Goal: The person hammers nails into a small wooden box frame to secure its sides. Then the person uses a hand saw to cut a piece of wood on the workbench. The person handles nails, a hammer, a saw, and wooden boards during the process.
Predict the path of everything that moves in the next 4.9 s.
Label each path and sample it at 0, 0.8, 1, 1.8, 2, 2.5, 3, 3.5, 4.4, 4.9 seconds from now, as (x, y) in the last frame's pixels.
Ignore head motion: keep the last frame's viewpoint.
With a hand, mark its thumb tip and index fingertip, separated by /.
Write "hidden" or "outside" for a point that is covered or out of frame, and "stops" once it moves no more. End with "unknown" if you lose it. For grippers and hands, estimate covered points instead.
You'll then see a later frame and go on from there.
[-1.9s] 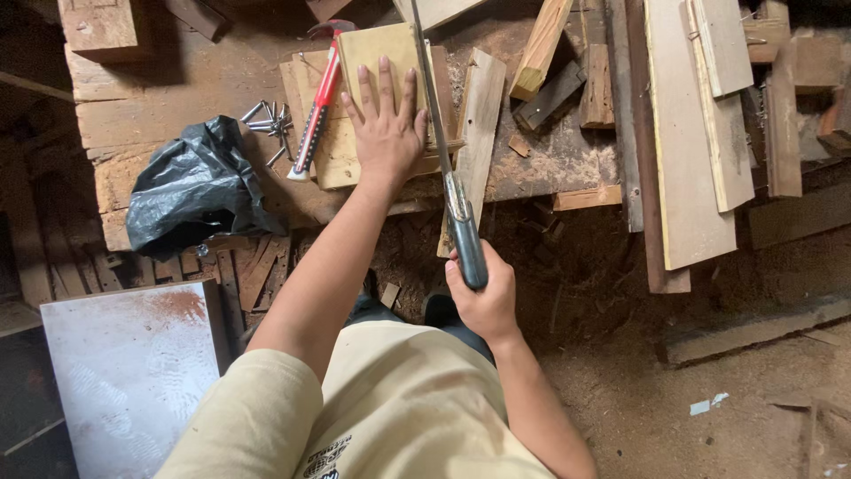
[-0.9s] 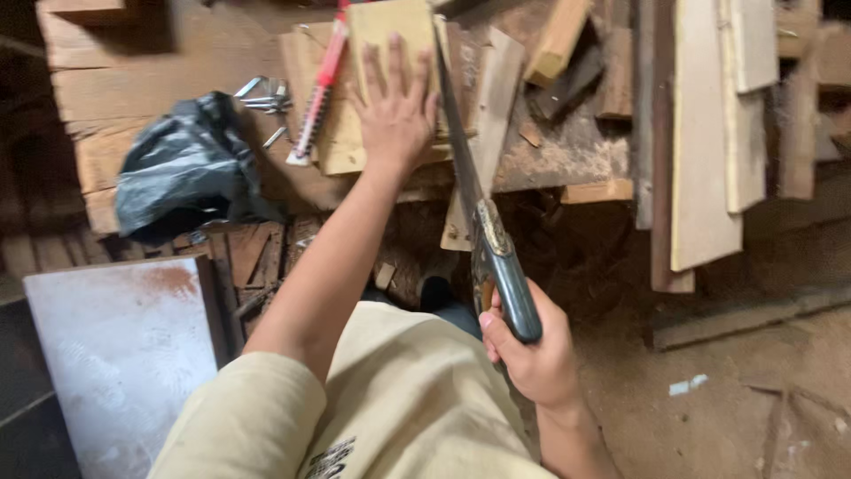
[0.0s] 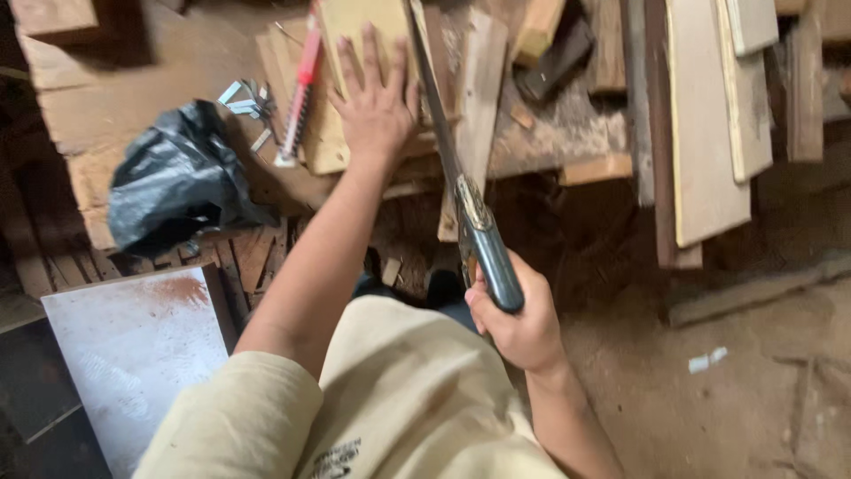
hand saw with dark handle: (452, 173) (473, 217) (445, 164) (441, 156) (448, 159) (435, 173) (439, 176) (438, 166) (448, 194) (451, 207)
right hand: (472, 300)/(480, 294) (513, 369)/(519, 347) (467, 292)/(477, 286) (455, 278)/(460, 266) (463, 270)/(465, 257) (439, 295)/(449, 277) (457, 298)/(457, 296) (457, 282)/(457, 283) (473, 344)/(472, 337) (469, 354)/(469, 344)

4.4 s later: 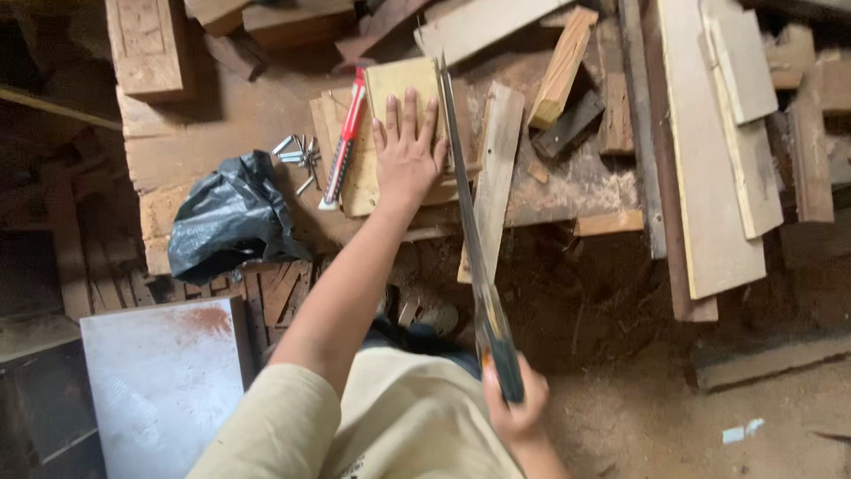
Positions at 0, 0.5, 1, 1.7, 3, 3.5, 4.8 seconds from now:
hand saw with dark handle: (471, 233) (473, 244) (471, 242) (460, 198) (467, 223) (471, 233) (461, 183)
small wooden box frame: (406, 120) (411, 120) (407, 117) (408, 129) (409, 108) (409, 109) (406, 99)
left hand: (445, 139)/(433, 99) (446, 140)/(435, 99) (442, 141)/(428, 100) (446, 140)/(433, 99) (439, 117)/(423, 79) (440, 117)/(426, 77) (441, 109)/(434, 72)
right hand: (491, 371)/(490, 364) (487, 380)/(487, 371) (484, 371)/(482, 370) (465, 309)/(465, 305) (469, 353)/(472, 350) (492, 376)/(491, 375) (474, 295)/(476, 296)

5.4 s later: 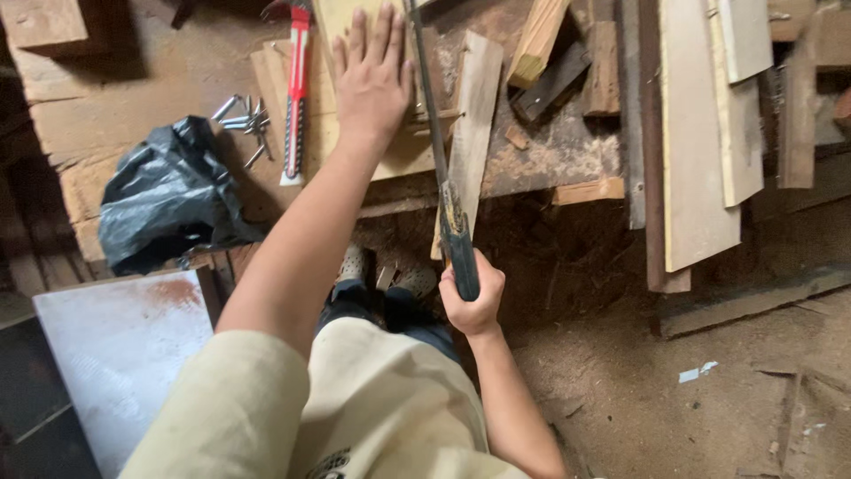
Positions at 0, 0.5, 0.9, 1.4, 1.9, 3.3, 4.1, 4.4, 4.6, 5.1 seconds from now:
hand saw with dark handle: (440, 160) (438, 153) (433, 152) (437, 145) (425, 144) (444, 229) (491, 202) (489, 180) (476, 181) (450, 173)
small wooden box frame: (370, 51) (368, 41) (359, 45) (365, 43) (360, 47) (348, 42) outside (361, 82) (359, 98) (373, 140)
left hand: (405, 70)/(394, 23) (405, 61)/(392, 15) (403, 58)/(390, 12) (402, 54)/(392, 7) (404, 63)/(395, 17) (369, 35)/(332, 1) (403, 9)/outside (403, 144)/(344, 117) (369, 149)/(348, 153) (339, 217)/(324, 160)
right hand: (450, 281)/(449, 279) (445, 269)/(447, 275) (453, 275)/(454, 278) (457, 262)/(459, 264) (430, 268)/(432, 268) (480, 381)/(481, 385) (498, 355)/(498, 360) (504, 332)/(505, 334) (495, 319)/(497, 322) (470, 308)/(476, 311)

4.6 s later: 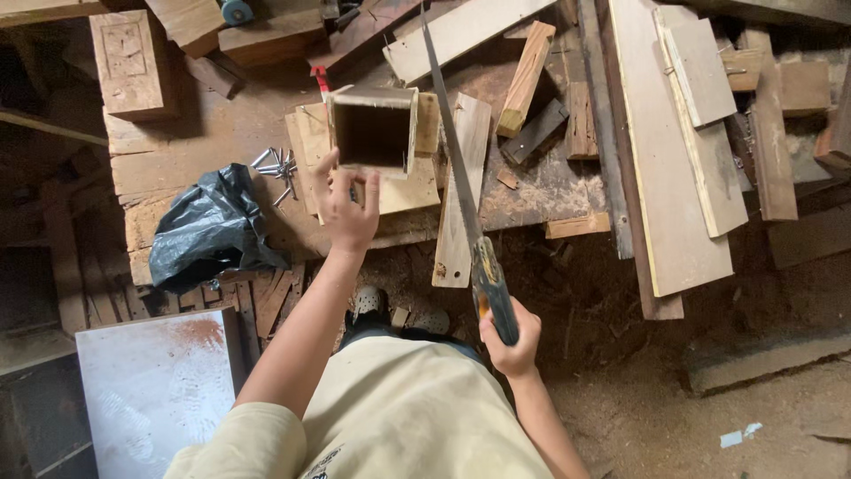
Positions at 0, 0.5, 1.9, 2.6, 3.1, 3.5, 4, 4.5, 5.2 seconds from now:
hand saw with dark handle: (465, 193) (444, 186) (440, 158) (432, 152) (444, 156) (431, 165) (435, 173) (438, 183) (433, 170)
small wooden box frame: (372, 133) (383, 168) (386, 170) (386, 170) (393, 171) (394, 178) stops
red and blue claw hammer: (324, 93) (324, 93) (324, 93) (327, 119) (331, 132) stops
left hand: (378, 170)/(361, 174) (352, 231)/(342, 182) (321, 166)/(319, 163) (327, 156)/(321, 154) (408, 131)/(400, 107) (409, 130)/(394, 114) (411, 123)/(395, 117) (412, 123)/(395, 118) (406, 125)/(388, 118)
right hand: (486, 317)/(489, 320) (464, 306)/(469, 309) (463, 257)/(461, 256) (462, 260)/(463, 258) (461, 264)/(464, 266) (458, 277)/(460, 277) (462, 290)/(463, 290) (460, 309)/(463, 311) (454, 270)/(451, 252)

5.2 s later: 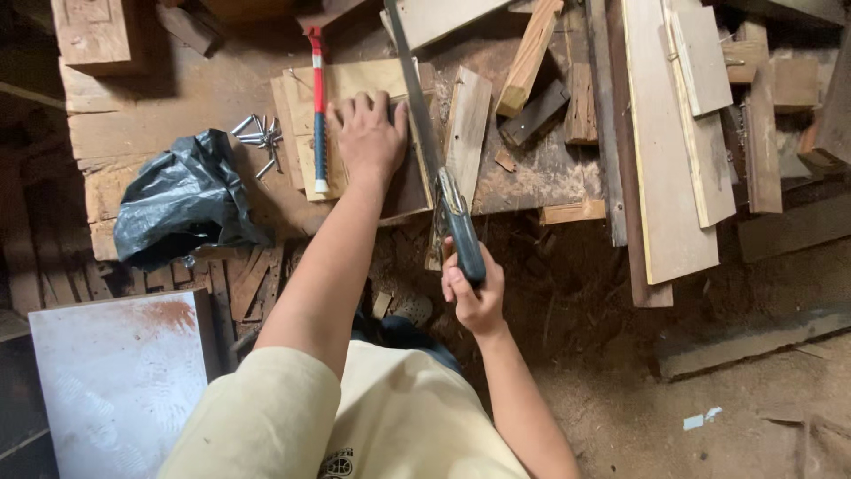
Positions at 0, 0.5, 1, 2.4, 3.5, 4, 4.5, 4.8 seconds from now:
hand saw with dark handle: (432, 153) (439, 195) (445, 206) (432, 156) (436, 159) (437, 128) (446, 148) (427, 113)
small wooden box frame: (386, 162) (385, 159) (381, 159) (379, 162) (386, 168) (386, 162) (385, 166) (377, 143)
left hand: (401, 101)/(380, 92) (399, 100)/(380, 95) (403, 105)/(384, 97) (401, 100)/(382, 95) (410, 106)/(390, 102) (406, 101)/(385, 96) (407, 108)/(386, 100) (390, 80)/(369, 79)
right hand: (452, 263)/(447, 242) (476, 344)/(465, 329) (484, 348)/(467, 339) (479, 247)/(437, 228) (463, 284)/(450, 276) (470, 237)/(461, 210) (483, 280)/(469, 242) (467, 238)/(457, 207)

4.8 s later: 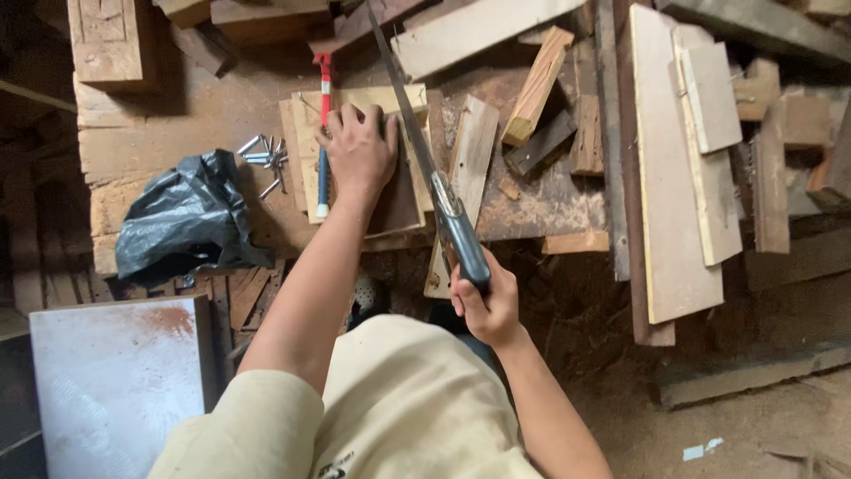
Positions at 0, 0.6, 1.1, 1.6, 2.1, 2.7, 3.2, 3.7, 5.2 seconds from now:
hand saw with dark handle: (425, 157) (431, 159) (437, 179) (450, 205) (458, 216) (461, 209) (453, 222) (449, 171) (438, 196)
right hand: (462, 280)/(453, 246) (464, 267)/(456, 246) (464, 300)/(459, 277) (496, 337)/(486, 294) (498, 348)/(485, 300) (513, 332)/(494, 285) (498, 359)/(480, 300) (510, 313)/(484, 263) (466, 326)/(468, 299)

